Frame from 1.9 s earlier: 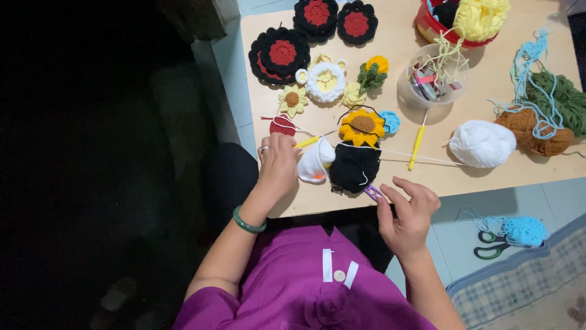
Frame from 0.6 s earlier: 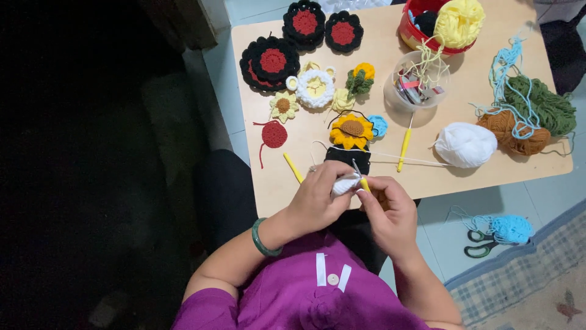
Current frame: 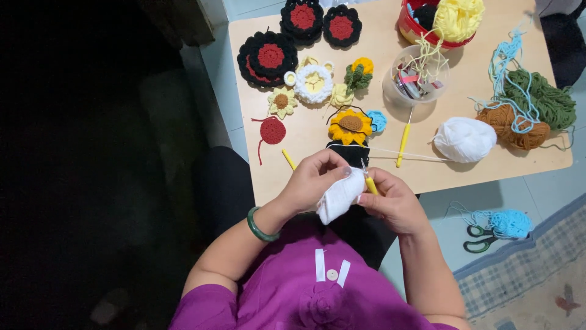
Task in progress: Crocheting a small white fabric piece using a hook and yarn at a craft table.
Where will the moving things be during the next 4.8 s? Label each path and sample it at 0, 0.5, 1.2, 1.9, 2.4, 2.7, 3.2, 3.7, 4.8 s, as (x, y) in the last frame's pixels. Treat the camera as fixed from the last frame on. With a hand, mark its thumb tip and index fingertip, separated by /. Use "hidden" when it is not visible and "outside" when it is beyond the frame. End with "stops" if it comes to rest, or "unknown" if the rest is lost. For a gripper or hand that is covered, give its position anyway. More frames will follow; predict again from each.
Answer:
white crocheted piece: (340, 195) (348, 194) (360, 198) (354, 205) (355, 209) (350, 204) (350, 206) (347, 208) (347, 210)
yellow crochet hook: (371, 185) (375, 186) (378, 176) (371, 184) (369, 187) (365, 185) (366, 189) (371, 195) (369, 196)
left hand: (348, 172)/(349, 169) (343, 171)/(342, 163) (354, 180)/(353, 172) (335, 174)/(342, 175) (349, 195)/(357, 171) (344, 185)/(350, 161) (344, 188)/(351, 156) (341, 182)/(352, 157) (341, 183)/(353, 159)
right hand: (354, 197)/(358, 188) (355, 183)/(358, 176) (363, 177)/(362, 178) (359, 191)/(354, 193) (358, 196)/(351, 198) (365, 190)/(358, 174) (366, 188)/(352, 175) (378, 195)/(353, 182) (376, 195)/(355, 185)

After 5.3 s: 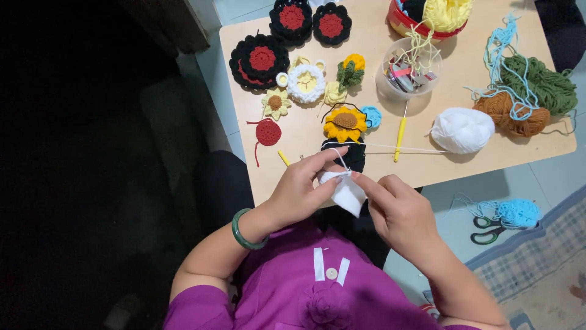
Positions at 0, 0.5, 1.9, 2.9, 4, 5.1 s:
white crocheted piece: (345, 192) (347, 179) (344, 186) (342, 190) (331, 196) (342, 204)
yellow crochet hook: hidden hidden hidden (363, 190) (377, 196) hidden
left hand: (338, 180)/(344, 148) (338, 174)/(345, 147) (338, 178)/(343, 140) (356, 186)/(354, 147) (345, 188)/(356, 153) (345, 181)/(354, 152)
right hand: (374, 195)/(356, 180) (359, 191)/(354, 178) (371, 196)/(359, 184) (364, 191)/(369, 175) (378, 200)/(372, 197) (383, 201)/(362, 186)

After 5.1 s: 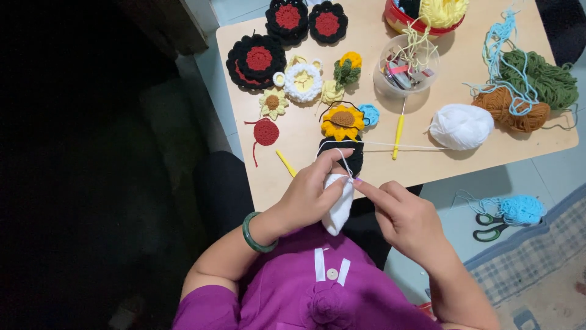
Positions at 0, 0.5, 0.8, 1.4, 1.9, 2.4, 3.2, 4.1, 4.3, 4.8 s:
white crocheted piece: (338, 203) (344, 182) (346, 174) (342, 192) (349, 201) (350, 178) (337, 188) (346, 203) (345, 201) (338, 203)
yellow crochet hook: hidden hidden (360, 182) (376, 188) (371, 192) (370, 197) (371, 189) (371, 193) (371, 192) hidden
left hand: (341, 179)/(350, 151) (343, 173)/(349, 156) (343, 172)/(329, 136) (343, 182)/(343, 140) (345, 187)/(357, 149) (356, 182)/(365, 157) (350, 183)/(341, 140) (354, 187)/(353, 144) (347, 180)/(349, 141) (344, 179)/(346, 143)
right hand: (380, 199)/(359, 184) (372, 190)/(355, 174) (360, 185)/(358, 165) (375, 191)/(360, 179) (373, 195)/(359, 172) (368, 188)/(364, 172) (369, 191)/(367, 183) (373, 197)/(361, 177) (374, 197)/(364, 178) (385, 197)/(363, 185)

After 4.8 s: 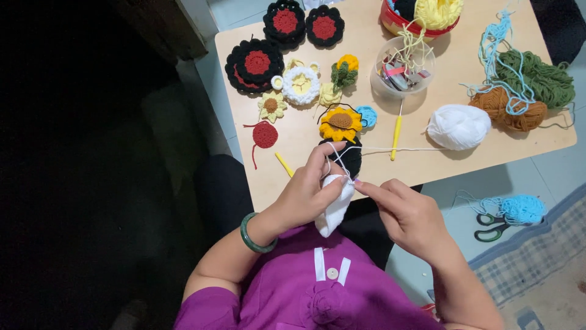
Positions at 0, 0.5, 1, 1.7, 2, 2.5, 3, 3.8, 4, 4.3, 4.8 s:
white crocheted piece: (335, 204) (340, 183) (351, 184) (340, 179) (341, 179) (340, 180) (340, 181) (344, 183) (345, 187) (331, 192) (335, 199)
left hand: (341, 180)/(342, 145) (340, 175)/(343, 148) (345, 168)/(351, 146) (342, 167)/(332, 141) (344, 169)/(333, 142) (343, 171)/(330, 141) (344, 173)/(329, 139) (348, 177)/(328, 126) (344, 179)/(329, 126) (337, 180)/(332, 126) (341, 183)/(348, 134)
right hand: (382, 197)/(360, 186) (372, 193)/(353, 175) (374, 190)/(362, 163) (360, 178)/(355, 162) (360, 177)/(357, 163) (360, 178)/(357, 164) (360, 177)/(357, 164) (359, 179)/(354, 165) (364, 183)/(354, 169) (369, 191)/(352, 177) (364, 191)/(350, 170)

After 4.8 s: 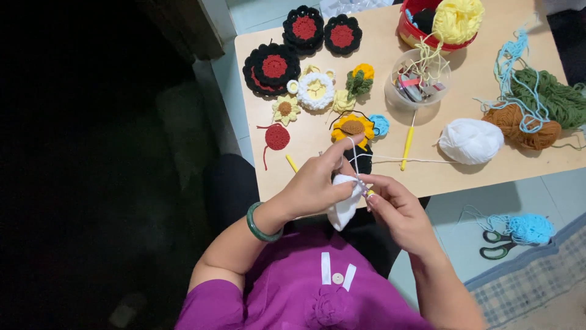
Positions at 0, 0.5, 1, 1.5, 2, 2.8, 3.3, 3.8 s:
white crocheted piece: (344, 202) (346, 199) (331, 192) (336, 203) (333, 202) (331, 200) (348, 206) (349, 210)
yellow crochet hook: (370, 193) (369, 191) (371, 196) (374, 207) (373, 199) (378, 203) (372, 194) (376, 198)
left hand: (350, 186)/(360, 138) (358, 189)/(363, 144) (345, 187)/(357, 148) (353, 197)/(373, 164) (349, 191)/(366, 160) (344, 192)/(367, 164) (355, 191)/(359, 152) (352, 187)/(354, 153)
right hand: (373, 196)/(360, 174) (369, 196)/(376, 174) (374, 197)/(367, 189) (376, 210)/(367, 194) (374, 201)/(368, 187) (381, 202)/(371, 192) (375, 197)/(364, 178) (377, 201)/(366, 187)

